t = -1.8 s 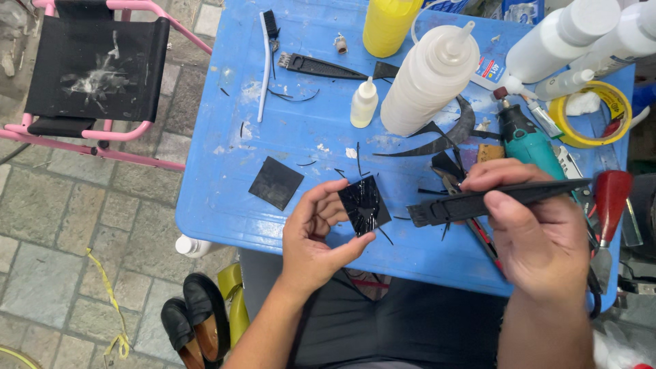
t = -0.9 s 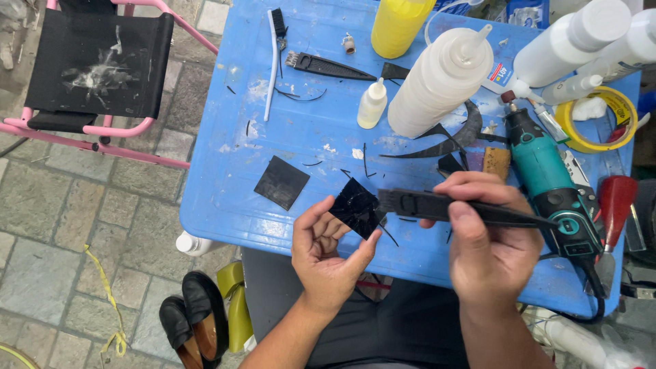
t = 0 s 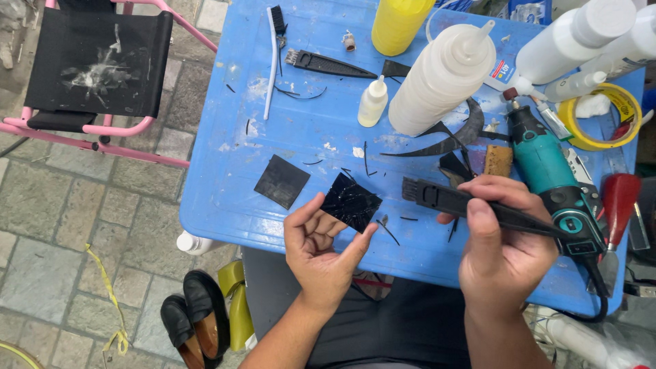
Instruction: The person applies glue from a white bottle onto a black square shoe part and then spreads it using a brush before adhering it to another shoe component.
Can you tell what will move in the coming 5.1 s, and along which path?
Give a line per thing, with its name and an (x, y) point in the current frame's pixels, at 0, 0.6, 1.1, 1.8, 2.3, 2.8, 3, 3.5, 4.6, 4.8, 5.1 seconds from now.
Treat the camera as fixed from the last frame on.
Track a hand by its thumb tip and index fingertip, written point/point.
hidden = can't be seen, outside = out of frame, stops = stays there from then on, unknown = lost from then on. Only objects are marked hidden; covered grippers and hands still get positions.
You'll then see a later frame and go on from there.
black square rubber piece: (351, 203) (358, 202) (368, 208) (363, 203) (364, 201) (363, 207) (359, 205) (311, 129) (302, 129) stops
black square rubber piece: (282, 181) (282, 181) (282, 181) (282, 181) (282, 181) (282, 181) (282, 181) (282, 181) (175, 292) (224, 261) (282, 238)
black flat glue brush: (480, 209) (475, 219) (465, 214) (440, 264) (485, 259) (505, 207) (509, 212) (456, 224) (406, 192) (403, 166) (409, 156)
left hand: (371, 230)/(322, 193) (379, 231)/(333, 191) (386, 238)/(347, 194) (383, 229)/(340, 186) (382, 222)/(341, 183) (383, 232)/(340, 193) (376, 232)/(337, 188) (317, 156)/(294, 103) (216, 307)/(165, 239) (235, 270)/(231, 236) (275, 226)/(280, 225)
right hand: (472, 203)/(473, 197) (469, 214)/(469, 207) (460, 212)/(463, 202) (413, 263)/(434, 244) (467, 262)/(483, 236) (495, 199)/(506, 194) (515, 206)/(521, 200) (459, 218)/(461, 208) (460, 130)/(375, 145) (463, 108)/(387, 101) (445, 97)/(401, 94)

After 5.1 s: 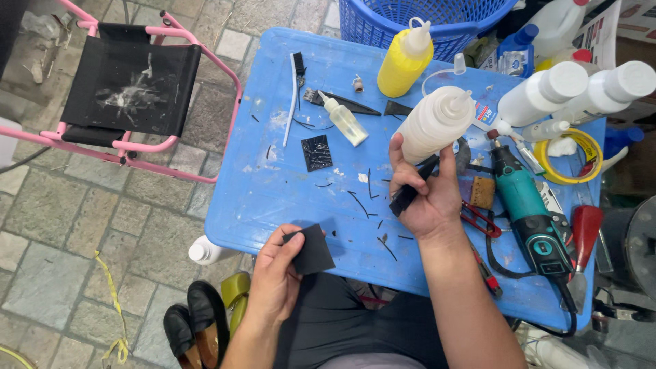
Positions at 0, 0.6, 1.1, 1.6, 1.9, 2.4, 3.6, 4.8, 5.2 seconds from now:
black square rubber piece: (311, 250) (333, 148) (327, 59) (319, 20) (317, 14) (325, 81) (380, 198) (373, 194) (375, 191)
black flat glue brush: (416, 182) (433, 181) (435, 184) (435, 181) (434, 181) (433, 180) (501, 219) hidden hidden
large white squeeze glue bottle: (435, 125) (449, 118) (459, 114) (459, 111) (460, 109) (458, 112) (528, 169) (485, 200) (510, 206)
small translucent dropper bottle: (345, 121) (345, 121) (348, 77) (336, 29) (335, 26) (332, 34) stops
left hand: (298, 240)/(302, 238) (359, 159)/(335, 150) (361, 81)/(318, 58) (349, 42)/(316, 11) (346, 37)/(315, 2) (289, 56)/(316, 60) (325, 179)/(396, 171) (314, 175)/(398, 167) (310, 173)/(395, 163)
right hand: (448, 134)/(411, 130) (462, 136)/(413, 136) (473, 141)/(408, 142) (470, 142)/(410, 140) (468, 141)/(410, 141) (480, 137)/(409, 137) (527, 205)/(528, 151) (458, 232)/(489, 176) (484, 233)/(514, 179)

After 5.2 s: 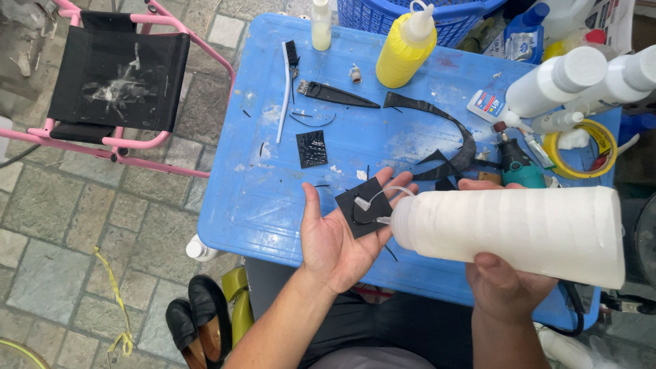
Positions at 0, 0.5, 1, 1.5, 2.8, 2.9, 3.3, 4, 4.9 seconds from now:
black square rubber piece: (364, 208) (373, 216) (370, 212) (373, 213) (352, 220) (359, 224) (368, 225) (370, 227) (363, 216)
black flat glue brush: hidden hidden hidden (499, 232) (482, 211) (488, 206) (450, 204) (494, 203) (500, 205)
large white squeeze glue bottle: (510, 230) (522, 220) (530, 227) (519, 187) (436, 118) stops
left hand: (299, 180)/(389, 168) (305, 186)/(398, 184) (303, 182)/(398, 176) (309, 183)/(397, 181) (316, 203)/(361, 188) (323, 204)/(367, 191) (333, 204)/(367, 205) (333, 206)/(367, 207) (323, 207)/(358, 182)
right hand: (481, 252)/(515, 190) (487, 241)/(529, 182) (493, 246)/(532, 186) (540, 214)/(501, 173) (521, 195)/(480, 187) (536, 208)/(488, 192) (431, 212)/(437, 192) (470, 201)/(482, 192) (478, 198)/(492, 192)

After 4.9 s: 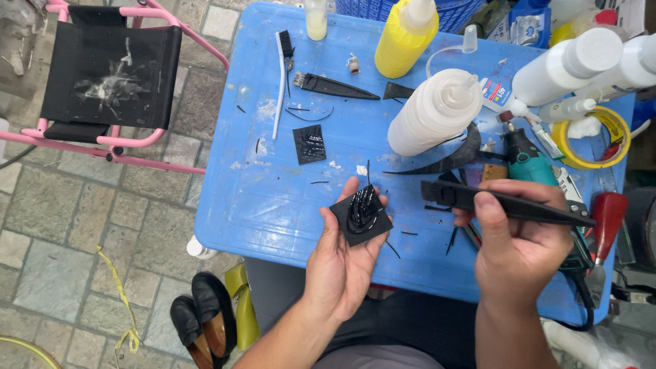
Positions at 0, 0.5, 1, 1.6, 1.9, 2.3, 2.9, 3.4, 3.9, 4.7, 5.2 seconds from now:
black square rubber piece: (361, 216) (366, 219) (358, 214) (352, 206) (360, 209) (372, 209) (380, 212) (380, 213) (373, 201) (391, 251) (383, 236)
black flat glue brush: (502, 204) (487, 202) (494, 212) (488, 229) (421, 239) (431, 240) (444, 229) (487, 196) (441, 230) (445, 234) (496, 207)
left hand: (320, 208)/(356, 181) (326, 211)/(359, 183) (315, 209)/(346, 178) (308, 208)/(332, 171) (314, 211)/(338, 172) (327, 218)/(351, 181) (335, 217)/(372, 217) (337, 218)/(371, 225) (333, 211)/(370, 199) (374, 295)/(404, 231) (373, 266)/(397, 208)
right hand: (480, 197)/(494, 191) (467, 197)/(482, 186) (477, 204)/(492, 193) (467, 218)/(467, 209) (404, 239)/(393, 240) (389, 241)/(396, 249) (409, 233)/(407, 237) (478, 181)/(461, 180) (415, 227)/(410, 227) (431, 250)/(432, 255) (482, 199)/(464, 197)

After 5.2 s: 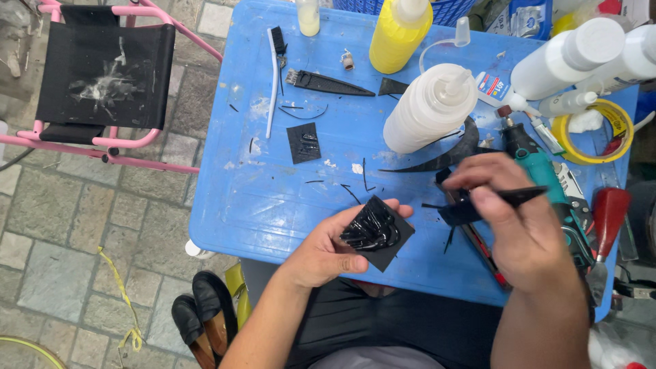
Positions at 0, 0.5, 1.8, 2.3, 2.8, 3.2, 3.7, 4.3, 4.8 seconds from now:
black square rubber piece: (377, 234) (371, 214) (372, 208) (371, 208) (373, 202) (357, 195) (368, 204) (368, 203) (379, 212)
black flat glue brush: (492, 203) (462, 209) (441, 214) (451, 211) (444, 225) (500, 235) (442, 227) (441, 245) (446, 230)
left hand: (367, 265)/(392, 205) (323, 200)/(380, 192) (338, 202)/(378, 188) (337, 205)/(373, 183) (338, 202)/(371, 180) (323, 197)/(358, 171) (331, 203)/(367, 177) (329, 207)/(371, 182) (334, 213)/(376, 200)
right hand: (477, 195)/(459, 193) (456, 202)/(455, 190) (436, 204)/(438, 197) (453, 202)/(456, 197) (443, 215)/(450, 208) (484, 210)/(477, 202) (409, 221)/(408, 203) (408, 237)/(405, 214) (412, 233)/(410, 224)

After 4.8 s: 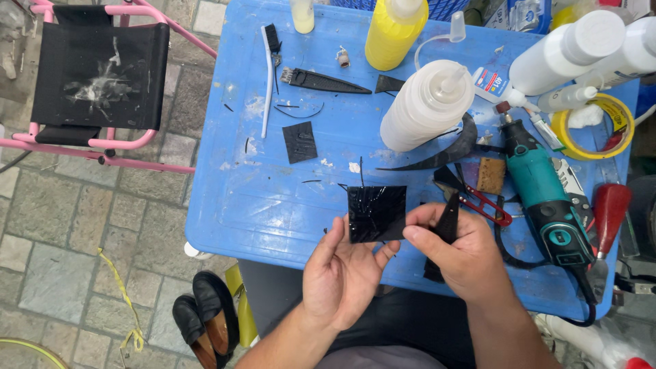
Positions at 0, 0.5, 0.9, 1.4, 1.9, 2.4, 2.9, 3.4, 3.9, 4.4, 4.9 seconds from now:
black square rubber piece: (376, 213) (381, 241) (371, 226) (369, 216) (366, 215) (375, 224) (368, 217) (368, 214) (359, 207) (358, 205) (357, 202)
black flat glue brush: (444, 231) (434, 211) (481, 191) (433, 218) (446, 224) (436, 218) (448, 219) (424, 231) (448, 237) (450, 232) (422, 259)
left hand: (330, 215)/(372, 202) (321, 199)/(393, 221) (312, 199)/(384, 207) (329, 204)/(375, 192) (331, 205)/(371, 190) (340, 211)/(378, 199) (334, 208)/(370, 193) (333, 207)/(367, 192) (323, 205)/(354, 185) (323, 205)/(353, 184) (313, 205)/(352, 185)
right hand: (410, 234)/(408, 224) (414, 240)/(418, 240) (455, 188)/(439, 176) (419, 212)/(418, 197) (432, 221)/(433, 207) (424, 209)/(423, 204) (433, 208)/(432, 201) (414, 221)/(415, 217) (438, 228)/(440, 222) (445, 226)/(445, 217) (407, 263)/(413, 240)

